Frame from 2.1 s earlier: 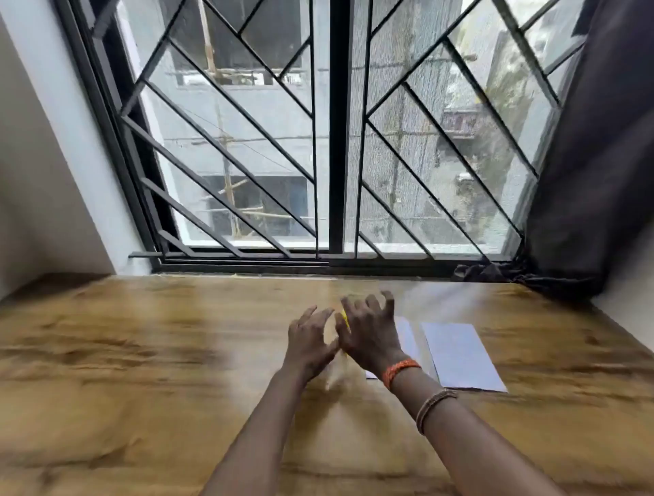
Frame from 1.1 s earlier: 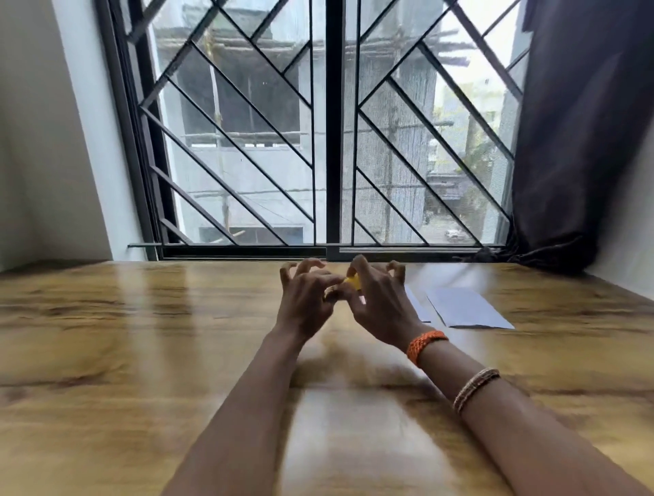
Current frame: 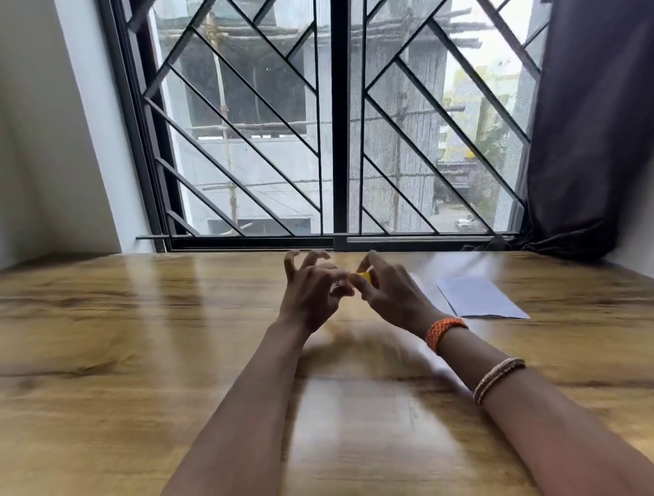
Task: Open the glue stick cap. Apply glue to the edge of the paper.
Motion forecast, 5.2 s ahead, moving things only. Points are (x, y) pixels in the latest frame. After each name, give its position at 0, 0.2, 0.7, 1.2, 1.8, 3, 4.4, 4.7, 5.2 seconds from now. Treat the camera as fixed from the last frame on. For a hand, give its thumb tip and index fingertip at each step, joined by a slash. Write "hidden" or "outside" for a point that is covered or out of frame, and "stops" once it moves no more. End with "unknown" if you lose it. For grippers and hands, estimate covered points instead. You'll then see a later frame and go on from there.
white glue stick with yellow base: (342, 281) (341, 285) (332, 274) (325, 288) (314, 267) (340, 259) (347, 247) stops
yellow glue stick cap: (364, 277) (363, 283) (362, 286) (342, 304) (343, 309) stops
left hand: (348, 285)/(351, 281) (345, 289)/(349, 289) (335, 276)/(336, 275) (334, 269)/(328, 267) (315, 253)/(316, 260) (337, 249)/(343, 257) (343, 231)/(347, 248) (345, 233)/(350, 249) (350, 236)/(353, 240)
right hand: (347, 277)/(360, 270) (362, 286)/(358, 280) (360, 290)/(351, 287) (344, 304)/(337, 295) (339, 315)/(336, 299) (346, 273)/(357, 269) (369, 262)/(370, 247) (372, 259)/(376, 252) (371, 250)/(375, 240)

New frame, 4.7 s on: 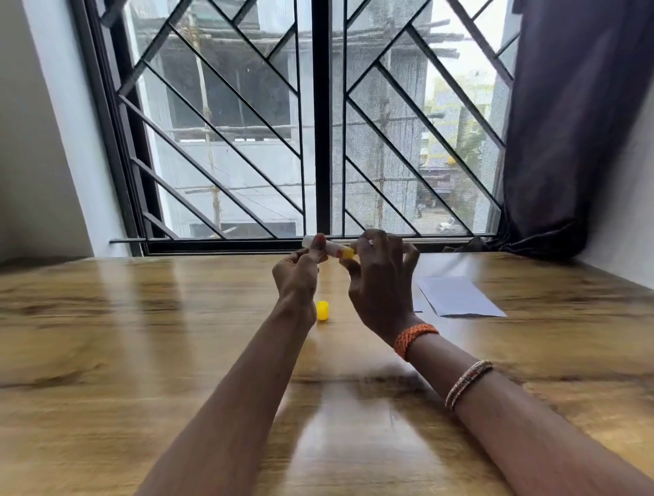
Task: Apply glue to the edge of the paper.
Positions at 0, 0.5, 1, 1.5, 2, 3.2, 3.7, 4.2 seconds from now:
left hand: (326, 233)/(330, 249) (330, 236)/(333, 240) (331, 236)/(336, 235) (330, 241)/(331, 233) (331, 242)/(329, 233) (335, 244)/(333, 236) (333, 245)/(332, 234) (327, 244)/(327, 241)
right hand: (353, 259)/(357, 252) (352, 250)/(356, 240) (358, 249)/(350, 269) (350, 262)/(346, 258) (346, 256)/(348, 251) (357, 243)/(346, 258) (356, 246)/(346, 268) (348, 254)/(346, 255)

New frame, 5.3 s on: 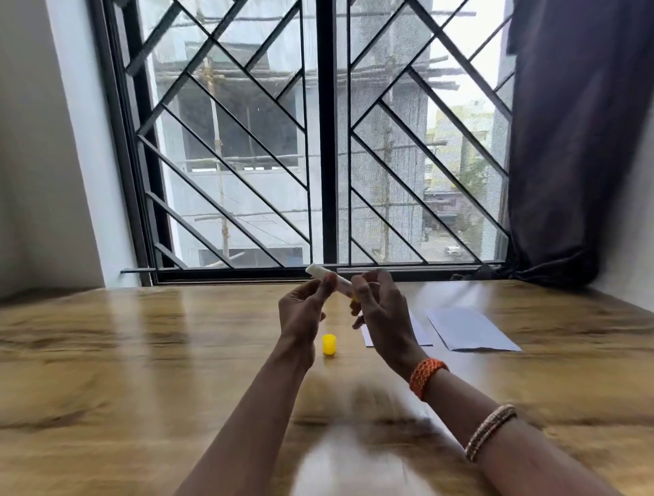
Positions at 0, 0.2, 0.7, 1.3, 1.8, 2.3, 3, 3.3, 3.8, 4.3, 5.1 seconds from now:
white glue stick with yellow base: (334, 280) (327, 280) (331, 283) (331, 287) (390, 282) (437, 285) (436, 292) (406, 305) (401, 310) (388, 316) (399, 321)
white paper sheet: (396, 327) (396, 327) (396, 327) (396, 327) (396, 327) (400, 322) (404, 357) (402, 383) stops
left hand: (333, 272)/(336, 276) (320, 265)/(329, 279) (329, 272)/(332, 279) (332, 273)/(335, 288) (358, 307)/(370, 305) (385, 313)/(381, 304) (416, 357)/(396, 346) (419, 384)/(409, 363) (385, 394)/(379, 363) (379, 395)/(379, 363) (379, 394)/(378, 363)
right hand: (352, 279)/(356, 288) (334, 296)/(347, 288) (337, 290)/(348, 287) (338, 303)/(344, 268) (388, 277)/(389, 275) (419, 275)/(432, 286) (419, 285)/(426, 293) (389, 303)/(394, 304) (384, 318)/(386, 311) (387, 326)/(387, 319) (394, 333)/(395, 324)

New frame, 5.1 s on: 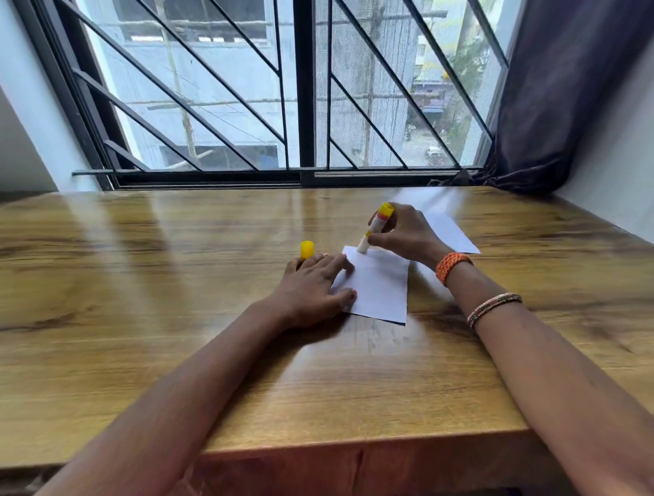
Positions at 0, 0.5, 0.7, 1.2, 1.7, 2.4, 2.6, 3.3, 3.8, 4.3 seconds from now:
white glue stick with yellow base: (375, 227) (367, 226) (363, 224) (374, 227) (397, 229) (425, 234) (425, 236) (425, 246) (422, 258) (416, 276)
left hand: (353, 291)/(353, 265) (351, 291)/(353, 267) (352, 292)/(352, 268) (351, 291)/(352, 268) (351, 290)/(352, 267) (349, 292)/(351, 267) (355, 287)/(360, 251) (361, 297)/(365, 270) stops
right hand: (369, 238)/(371, 229) (360, 237)/(365, 227) (355, 237)/(361, 228) (366, 240)/(370, 230) (388, 241)/(394, 231) (414, 246)/(419, 236) (414, 247)/(419, 236) (415, 256)/(420, 247) (413, 266)/(417, 260) (406, 285)/(409, 275)

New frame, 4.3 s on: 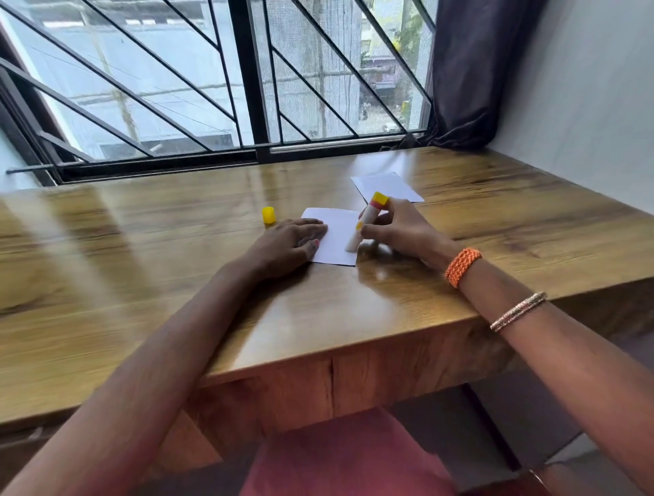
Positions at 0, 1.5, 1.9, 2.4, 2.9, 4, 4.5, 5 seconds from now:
white glue stick with yellow base: (367, 222) (366, 179) (368, 170) (367, 168) (378, 187) (383, 191) (382, 191) (393, 204)
white paper sheet: (327, 235) (331, 248) (333, 241) (337, 228) (333, 232) stops
left hand: (313, 242)/(324, 227) (323, 232)/(332, 233) (336, 255)/(346, 228) (360, 233)/(342, 217) (342, 224)/(331, 224) (336, 237)/(344, 212) (356, 221)/(359, 218) (354, 223)/(357, 216)
right hand: (359, 231)/(360, 222) (357, 178)/(360, 180) (359, 170)/(361, 172) (356, 169)/(365, 170) (369, 196)/(371, 191) (372, 199)/(375, 196) (373, 197)/(376, 194) (383, 212)/(388, 212)

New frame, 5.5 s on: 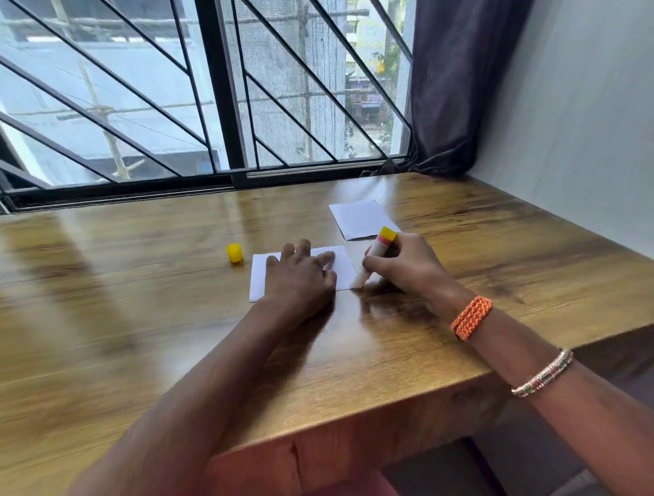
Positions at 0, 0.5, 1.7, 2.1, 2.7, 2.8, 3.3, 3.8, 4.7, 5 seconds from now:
white glue stick with yellow base: (374, 257) (378, 227) (371, 231) (360, 238) (359, 241) (361, 240) (355, 244) (360, 237) (359, 256) (359, 269)
white paper sheet: (302, 272) (306, 272) (305, 297) stops
left hand: (326, 267)/(329, 253) (300, 281)/(305, 254) (312, 301)/(306, 265) (309, 289)/(315, 266) (306, 291)/(316, 265) (305, 289)/(320, 260) (316, 289)/(327, 266) stops
right hand: (363, 263)/(367, 263) (365, 229)/(372, 229) (355, 235)/(362, 232) (347, 244)/(355, 241) (347, 250)/(353, 245) (348, 248)/(355, 243) (340, 251)/(350, 247) (345, 245)/(353, 242) (346, 265)/(354, 261) (343, 276)/(357, 274)

